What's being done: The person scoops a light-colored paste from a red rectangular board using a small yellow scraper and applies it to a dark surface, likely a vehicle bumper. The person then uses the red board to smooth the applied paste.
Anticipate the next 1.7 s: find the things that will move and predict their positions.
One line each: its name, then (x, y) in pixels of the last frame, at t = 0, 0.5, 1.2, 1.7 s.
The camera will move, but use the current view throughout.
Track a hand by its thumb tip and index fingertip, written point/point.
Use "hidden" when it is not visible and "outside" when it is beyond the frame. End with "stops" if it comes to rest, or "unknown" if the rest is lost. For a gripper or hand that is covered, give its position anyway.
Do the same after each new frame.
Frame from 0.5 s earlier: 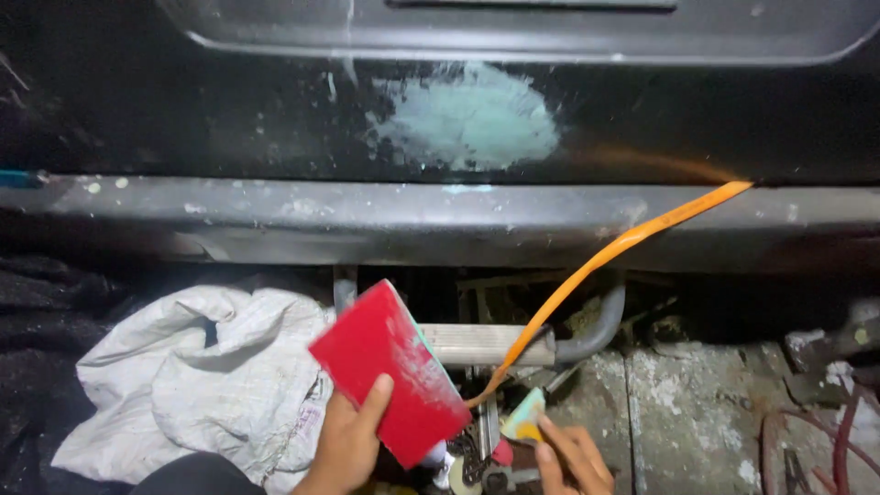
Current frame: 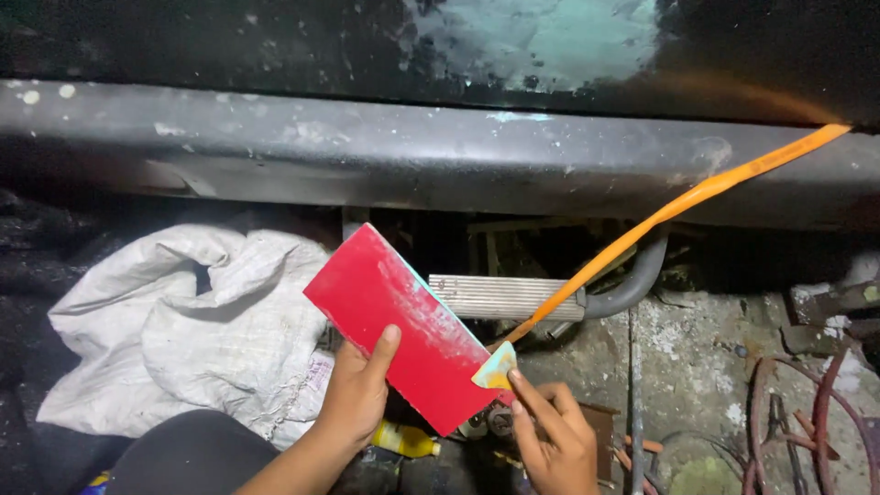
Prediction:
red rectangular board: (406, 330) (436, 348) (455, 389) (438, 421)
small yellow scraper: (496, 371) (499, 361) (603, 341) (619, 403)
left hand: (393, 328)/(403, 315) (431, 355)/(441, 349) (452, 384)/(464, 396) (453, 436)/(454, 402)
right hand: (518, 405)/(518, 370) (520, 395)/(517, 359) (595, 389)/(610, 352) (615, 448)/(636, 410)

